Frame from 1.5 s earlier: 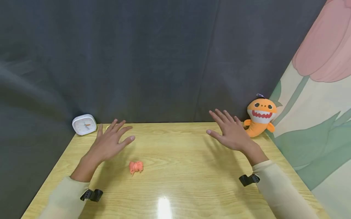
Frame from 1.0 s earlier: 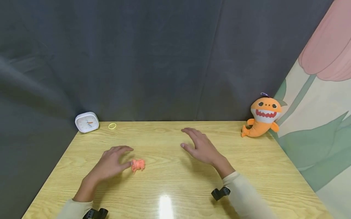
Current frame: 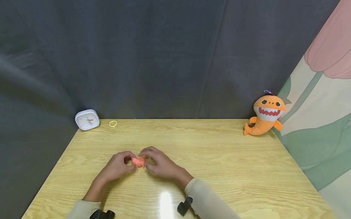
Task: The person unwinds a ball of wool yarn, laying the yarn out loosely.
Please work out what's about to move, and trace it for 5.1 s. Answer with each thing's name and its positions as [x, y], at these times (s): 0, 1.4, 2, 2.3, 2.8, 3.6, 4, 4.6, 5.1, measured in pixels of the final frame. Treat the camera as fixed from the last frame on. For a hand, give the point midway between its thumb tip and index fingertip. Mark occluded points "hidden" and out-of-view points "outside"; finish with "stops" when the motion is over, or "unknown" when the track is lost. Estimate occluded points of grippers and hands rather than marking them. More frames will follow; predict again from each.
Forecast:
coral yarn ball: [138, 162] [139, 160] [143, 147] [142, 146] [136, 146] [129, 144] [127, 142] [122, 140] [119, 139]
left hand: [140, 164] [142, 161] [144, 149] [142, 148] [137, 148] [130, 144] [128, 144] [124, 142] [121, 141]
right hand: [145, 161] [149, 156] [171, 146] [178, 147] [188, 141] [206, 136] [216, 134] [235, 129] [250, 126]

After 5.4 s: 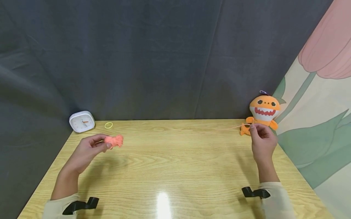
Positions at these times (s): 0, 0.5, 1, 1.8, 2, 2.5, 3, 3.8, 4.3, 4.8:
coral yarn ball: [114, 141] [113, 142] [109, 142] [99, 142] [99, 139] [114, 141] [113, 140] [117, 140] stops
left hand: [116, 142] [114, 143] [110, 143] [100, 142] [101, 141] [115, 143] [114, 141] [119, 142] stops
right hand: [256, 125] [271, 123] [276, 127] [285, 132] [281, 133] [257, 142] [255, 145] [224, 128] [188, 131] [160, 141]

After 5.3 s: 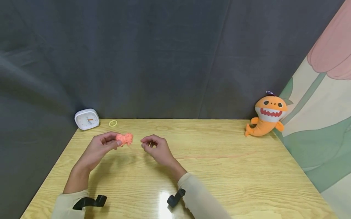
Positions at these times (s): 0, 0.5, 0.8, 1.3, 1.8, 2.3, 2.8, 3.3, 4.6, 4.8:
left hand: [126, 140] [126, 140] [125, 139] [124, 139] [126, 141] [130, 138] [129, 134] [128, 135] stops
right hand: [146, 144] [136, 151] [137, 152] [148, 148] [165, 140] [187, 135] [202, 131] [214, 129] [249, 126] [254, 125]

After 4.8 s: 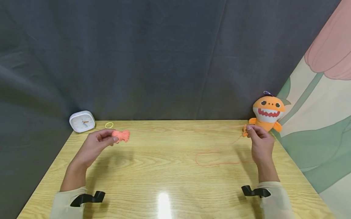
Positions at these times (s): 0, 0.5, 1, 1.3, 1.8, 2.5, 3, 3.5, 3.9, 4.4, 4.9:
coral yarn ball: [121, 136] [117, 134] [113, 133] [115, 134] [121, 137] [122, 137] [122, 137] [122, 136] [123, 136] [126, 136] [127, 136]
right hand: [251, 126] [261, 128] [265, 136] [259, 139] [250, 144] [250, 143] [240, 134] [204, 131] [172, 138] [147, 143] [142, 148]

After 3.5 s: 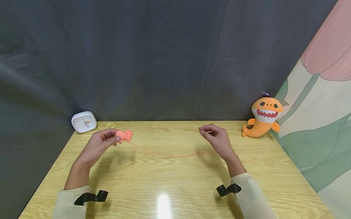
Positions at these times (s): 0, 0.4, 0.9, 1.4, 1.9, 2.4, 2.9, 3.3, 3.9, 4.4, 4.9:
right hand: [204, 131] [172, 137] [148, 143] [143, 148] [156, 140] [170, 135] [186, 131] [193, 131] [204, 129] [217, 127] [228, 126]

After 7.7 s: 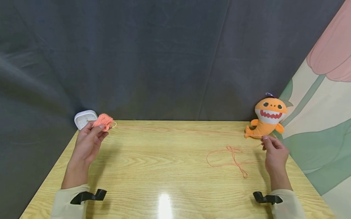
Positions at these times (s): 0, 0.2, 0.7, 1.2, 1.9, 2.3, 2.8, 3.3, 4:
coral yarn ball: [104, 122] [99, 121] [99, 120] [105, 123] [113, 124] [116, 125] [118, 125] [119, 125] [121, 126]
left hand: [107, 124] [103, 122] [102, 120] [110, 122] [119, 124] [121, 124] [123, 124] [125, 124] [127, 124]
right hand: [267, 136] [266, 137] [266, 138] [255, 145] [243, 139] [213, 134] [182, 131] [160, 130] [143, 136]

